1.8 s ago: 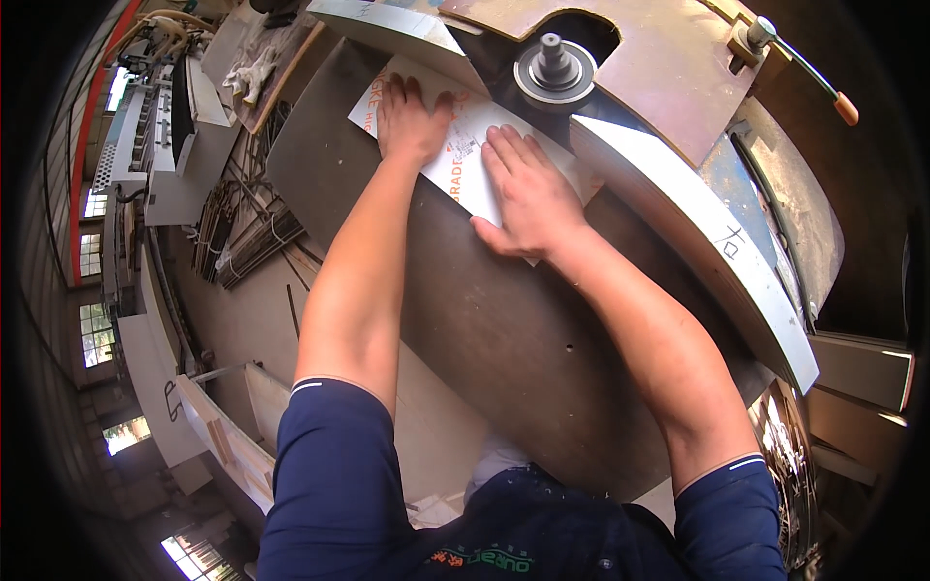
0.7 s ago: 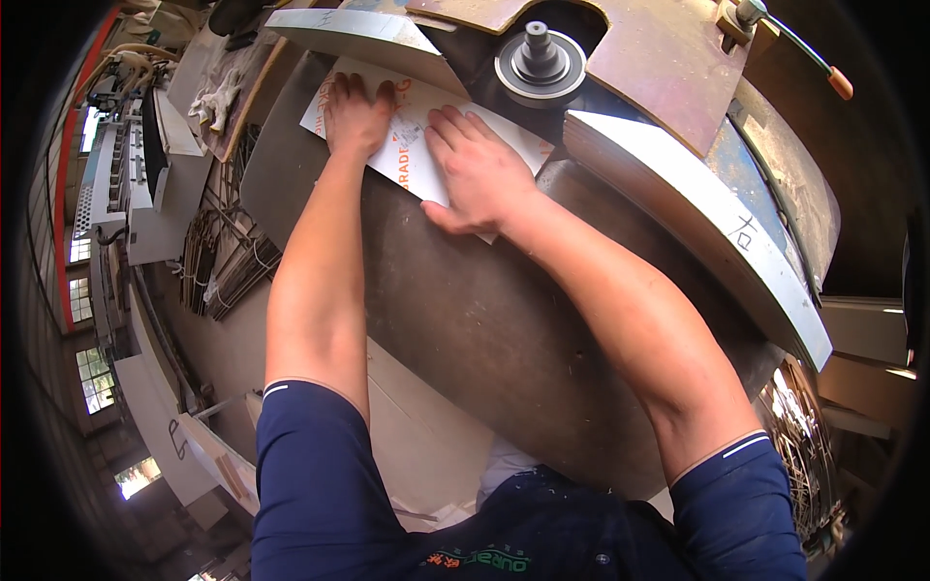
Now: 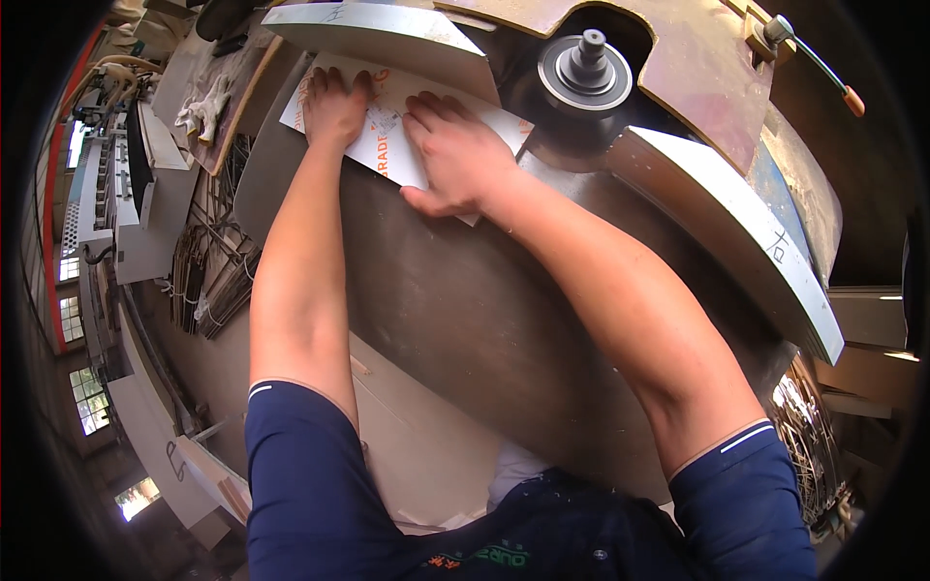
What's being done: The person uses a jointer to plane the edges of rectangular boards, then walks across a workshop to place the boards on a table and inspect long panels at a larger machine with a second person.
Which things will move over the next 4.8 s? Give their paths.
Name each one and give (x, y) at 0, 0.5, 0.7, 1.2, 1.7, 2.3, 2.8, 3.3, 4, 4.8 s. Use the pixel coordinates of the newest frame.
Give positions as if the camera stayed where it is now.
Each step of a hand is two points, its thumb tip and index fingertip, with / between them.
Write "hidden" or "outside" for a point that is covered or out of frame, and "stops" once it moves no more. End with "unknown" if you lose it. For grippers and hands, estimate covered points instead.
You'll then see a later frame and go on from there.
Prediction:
white laminated board with orange print: (395, 131) (395, 119) (391, 119) (391, 267) (526, 479) (466, 548) (562, 355) (512, 459) (221, 213) (286, 534)
short black metal handle profile: (228, 46) (228, 46) (228, 46) (228, 46) (228, 46) (228, 46) (228, 46) (232, 45) (68, 217) hidden
left hand: (365, 81)/(333, 68) (327, 78)/(295, 72) (320, 90)/(297, 79) (286, 243)/(254, 206) (302, 399)/(231, 368) (240, 516)/(258, 485) (231, 87)/(238, 97) (255, 40)/(254, 50) (147, 271)/(144, 232) (192, 496)/(173, 469)
right hand: (410, 186)/(413, 119) (414, 231)/(420, 174) (428, 243)/(476, 188) (522, 339)/(545, 317) (697, 476)/(721, 471) (775, 523)/(798, 395) (642, 511)/(674, 360) (545, 554)/(609, 484) (193, 250)/(264, 160) outside/(311, 494)

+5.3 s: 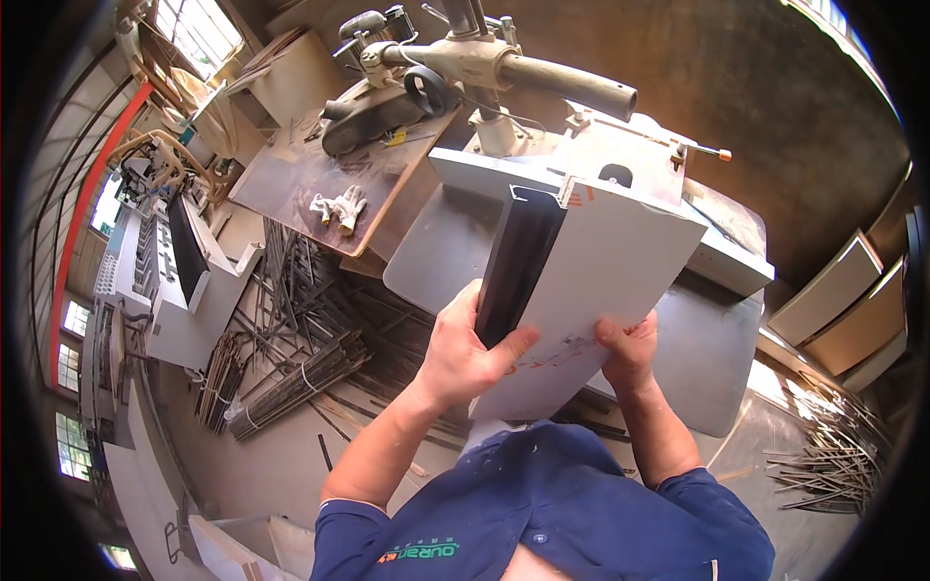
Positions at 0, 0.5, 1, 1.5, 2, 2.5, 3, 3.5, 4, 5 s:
white laminated board with orange print: (596, 298) (583, 329) (508, 300) (427, 246) (378, 306) (318, 449) outside outside outside outside
short black metal handle profile: (517, 267) (486, 323) (371, 268) (330, 195) (283, 206) hidden hidden hidden hidden hidden
white laminated board with orange print: outside outside outside outside outside outside outside outside outside (307, 560)
left hand: (534, 330)/(521, 299) (527, 363)/(509, 330) (447, 309)/(442, 290) (354, 206)/(362, 212) (388, 300)/(397, 295) (364, 500)/(375, 492) outside outside outside outside
right hand: (604, 318)/(598, 315) (587, 352)/(587, 348) (560, 310)/(564, 300) (518, 267)/(535, 268) (416, 261)/(419, 262) (308, 404)/(313, 404) (275, 568)/(281, 568) outside outside/(332, 576) (314, 562)/(320, 559)

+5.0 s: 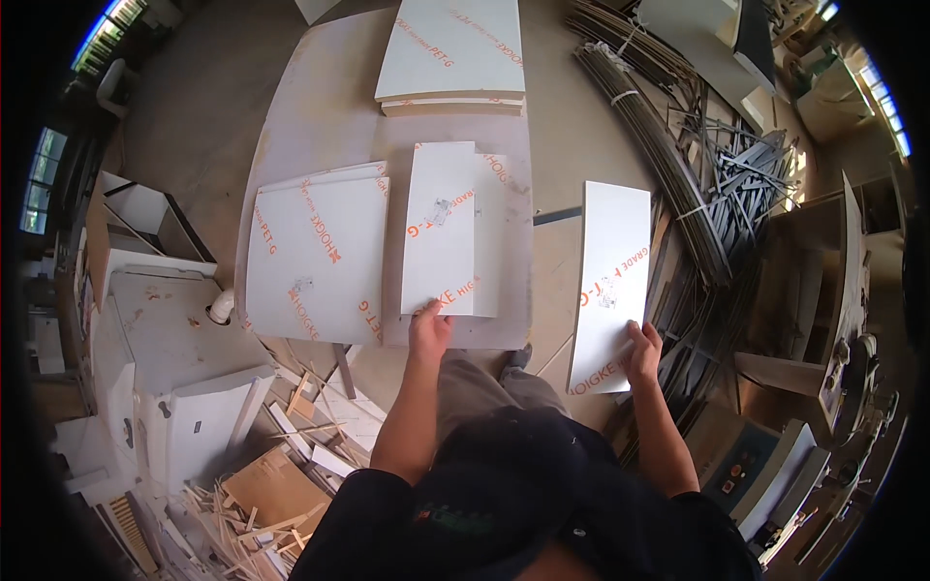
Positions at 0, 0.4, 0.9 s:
white laminated board with orange print: (439, 228) (345, 244) (355, 260)
white laminated board with orange print: (610, 286) (628, 324) (638, 350)
left hand: (435, 306)/(432, 303) (340, 317)/(340, 303) (426, 363)/(432, 369)
right hand: (629, 321)/(622, 321) (642, 362)/(635, 364) (637, 417)/(636, 409)

